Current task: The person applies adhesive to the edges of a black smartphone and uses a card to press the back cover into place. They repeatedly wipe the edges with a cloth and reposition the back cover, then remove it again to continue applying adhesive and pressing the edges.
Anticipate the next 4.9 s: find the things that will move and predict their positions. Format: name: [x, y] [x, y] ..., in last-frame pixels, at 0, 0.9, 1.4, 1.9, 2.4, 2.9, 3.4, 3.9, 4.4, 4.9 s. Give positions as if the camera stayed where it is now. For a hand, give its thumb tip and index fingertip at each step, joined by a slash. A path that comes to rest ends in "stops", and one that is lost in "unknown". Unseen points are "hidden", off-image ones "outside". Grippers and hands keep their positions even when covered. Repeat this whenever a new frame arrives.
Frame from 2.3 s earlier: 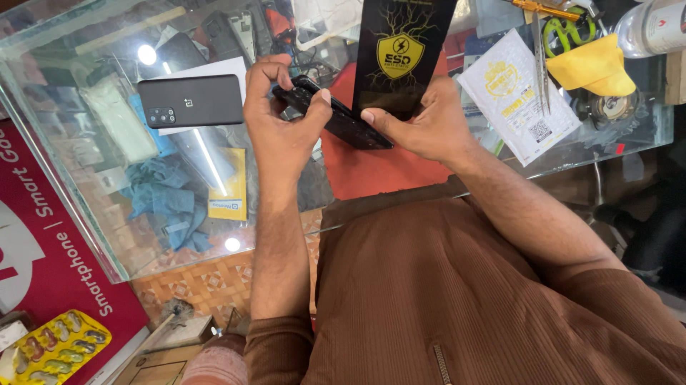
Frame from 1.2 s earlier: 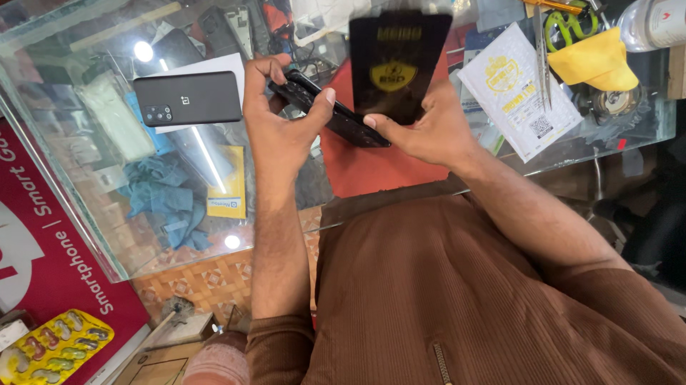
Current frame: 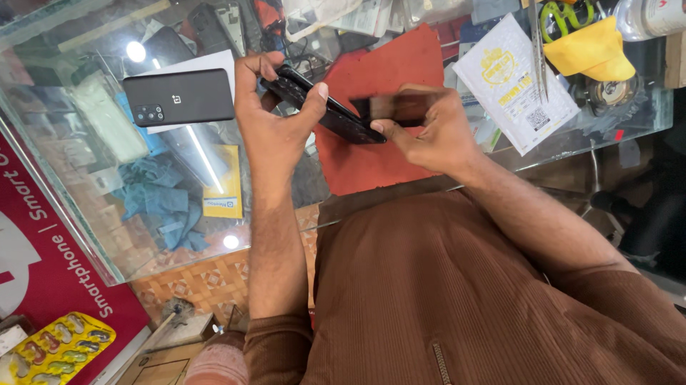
black card with yellow ESD shield logo: [394, 108] [403, 117] [398, 136] [390, 148] [374, 176] [417, 161] [414, 166] [417, 140] [422, 162] [427, 126]
left hand: [321, 88]/[278, 72] [327, 89]/[285, 71] [324, 89]/[280, 75] [321, 92]/[275, 77] [320, 100]/[273, 84] [311, 99]/[268, 85] [309, 98]/[266, 87] [306, 104]/[263, 94] [306, 106]/[263, 101] [309, 101]/[272, 105]
right hand: [379, 126]/[386, 118] [384, 136]/[392, 129] [397, 139]/[384, 131] [405, 155]/[382, 133] [383, 170]/[379, 148] [408, 174]/[389, 140] [392, 156]/[389, 139] [395, 142]/[390, 133] [406, 153]/[394, 130] [411, 121]/[406, 112]

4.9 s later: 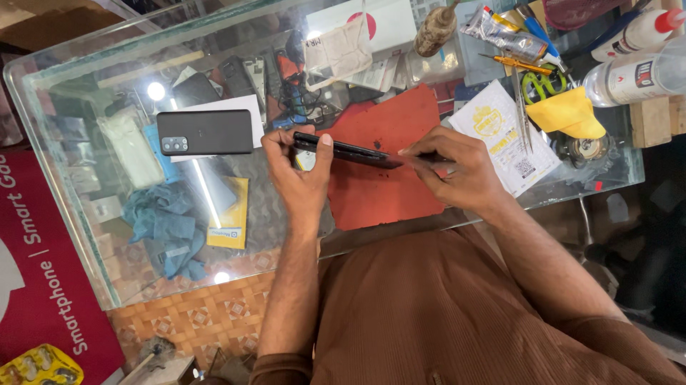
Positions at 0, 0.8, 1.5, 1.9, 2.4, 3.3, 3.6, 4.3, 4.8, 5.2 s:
black card with yellow ESD shield logo: [429, 165] [430, 156] [445, 147] [434, 176] [436, 184] [500, 79] [476, 90] stops
grimy squeeze bottle with nozzle: [435, 31] [435, 31] [435, 31] [435, 31] [435, 31] [435, 31] [435, 31] [471, 139] [460, 188] [462, 188]
left hand: [327, 137]/[294, 138] [393, 176]/[373, 147] [396, 165]/[378, 144] [388, 164]/[378, 149] [386, 168]/[381, 149] [413, 159]/[374, 143] [382, 155]/[375, 139] [375, 158]/[374, 133] [380, 159]/[381, 131] [382, 160]/[383, 131]
right hand: [415, 160]/[411, 152] [415, 159]/[408, 147] [411, 157]/[415, 150] [414, 172]/[408, 154] [418, 172]/[409, 157] [476, 124]/[506, 89] [467, 86]/[510, 40] [458, 153]/[477, 124] [446, 196]/[466, 169] [448, 197]/[467, 170]

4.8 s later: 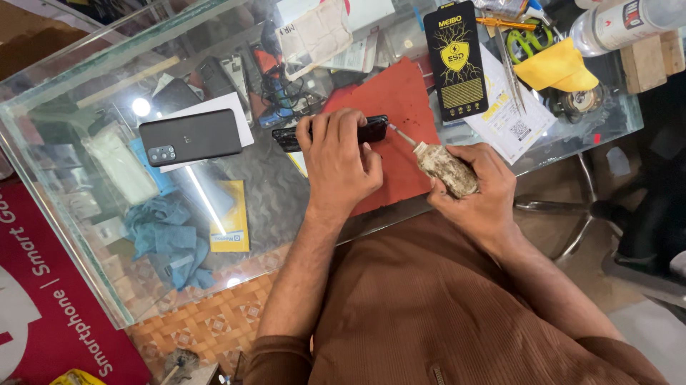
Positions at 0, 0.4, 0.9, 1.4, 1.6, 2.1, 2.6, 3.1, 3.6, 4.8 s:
black card with yellow ESD shield logo: [456, 62] [456, 62] [456, 62] [456, 62] [456, 62] [456, 62] [456, 62] [462, 39] [436, 76] [418, 109]
grimy squeeze bottle with nozzle: [446, 170] [447, 169] [442, 173] [439, 177] [468, 156] hidden hidden hidden hidden hidden
left hand: [364, 148]/[359, 119] [366, 150]/[362, 119] [365, 149]/[362, 119] [362, 152]/[360, 115] [368, 146]/[361, 118] [377, 144]/[365, 119] [375, 142]/[364, 117] [377, 143]/[366, 119] [372, 140]/[367, 118] [369, 136]/[371, 124]
right hand: [436, 178]/[453, 148] [439, 178]/[454, 148] [435, 183]/[449, 155] [433, 188]/[445, 160] [461, 165]/[472, 138] unknown

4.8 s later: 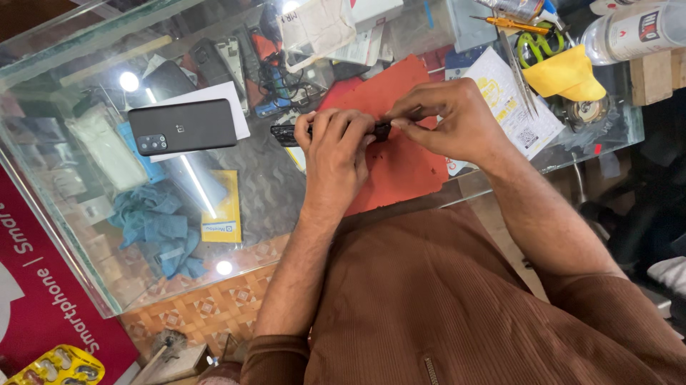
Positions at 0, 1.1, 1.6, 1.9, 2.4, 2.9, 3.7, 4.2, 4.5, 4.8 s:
black card with yellow ESD shield logo: [420, 111] [408, 140] [427, 138] [426, 142] [432, 142] [429, 155] [430, 111] [438, 127] [427, 144] [411, 142]
left hand: [368, 136]/[371, 124] [367, 134]/[369, 125] [368, 136]/[367, 128] [368, 135]/[368, 128] [367, 134]/[369, 127] [365, 133]/[367, 126] [360, 135]/[367, 128] [359, 137]/[366, 131] [368, 145]/[366, 132] [371, 156]/[364, 134]
right hand: [407, 128]/[400, 110] [404, 136]/[391, 117] [410, 134]/[395, 118] [405, 133]/[393, 119] [406, 143]/[397, 120] [408, 141]/[397, 122] [402, 129]/[402, 123] [399, 135]/[396, 129] [393, 142]/[396, 133] [403, 147]/[394, 130]

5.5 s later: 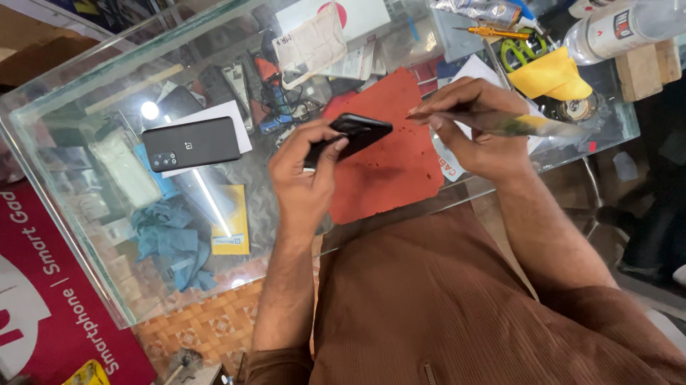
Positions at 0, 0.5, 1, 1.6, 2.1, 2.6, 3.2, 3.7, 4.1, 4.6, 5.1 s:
black smartphone with cracked back cover: [348, 137] [359, 131] [354, 131] [348, 130] [340, 127] [337, 125] [328, 128] [337, 126] [340, 125] [344, 123] [346, 121]
black card with yellow ESD shield logo: [504, 124] [457, 125] [445, 122] [445, 96] [451, 74] [462, 57] [397, 82] stops
left hand: [339, 142]/[333, 135] [371, 152]/[337, 129] [388, 132]/[331, 120] [380, 127]/[351, 112] [375, 121]/[354, 111] [372, 120]/[354, 118] [335, 103]/[317, 111] [351, 127]/[330, 120] [347, 127]/[332, 116] [337, 129]/[328, 115] [337, 127]/[290, 69]
right hand: [432, 119]/[441, 110] [417, 118]/[423, 103] [407, 115]/[412, 105] [405, 111]/[408, 99] [417, 83]/[422, 72] [410, 96]/[408, 91] [403, 116]/[411, 79] [354, 142]/[325, 68] [358, 136]/[333, 69] [356, 132]/[337, 65] [362, 128]/[338, 60]

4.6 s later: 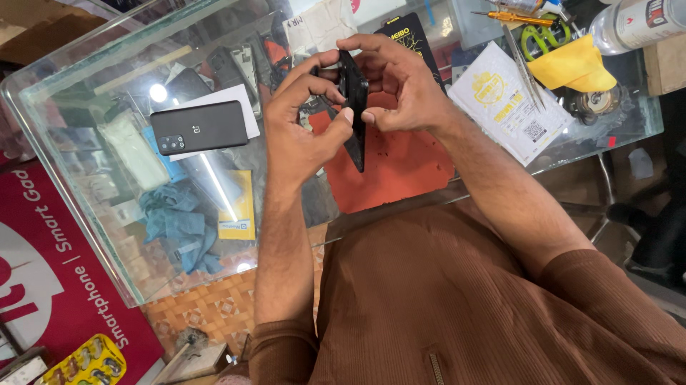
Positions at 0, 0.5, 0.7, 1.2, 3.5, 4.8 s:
black smartphone with cracked back cover: [353, 109] [355, 107] [359, 116] [371, 120] [343, 120] [346, 118]
left hand: [346, 114]/[337, 100] [345, 112]/[299, 51] [342, 117]/[314, 67] [358, 137]/[321, 78] [348, 123]/[326, 101] [355, 125]/[330, 110]
right hand: [365, 119]/[348, 48] [372, 114]/[349, 43] [381, 106]/[350, 49] [399, 94]/[350, 54] unknown

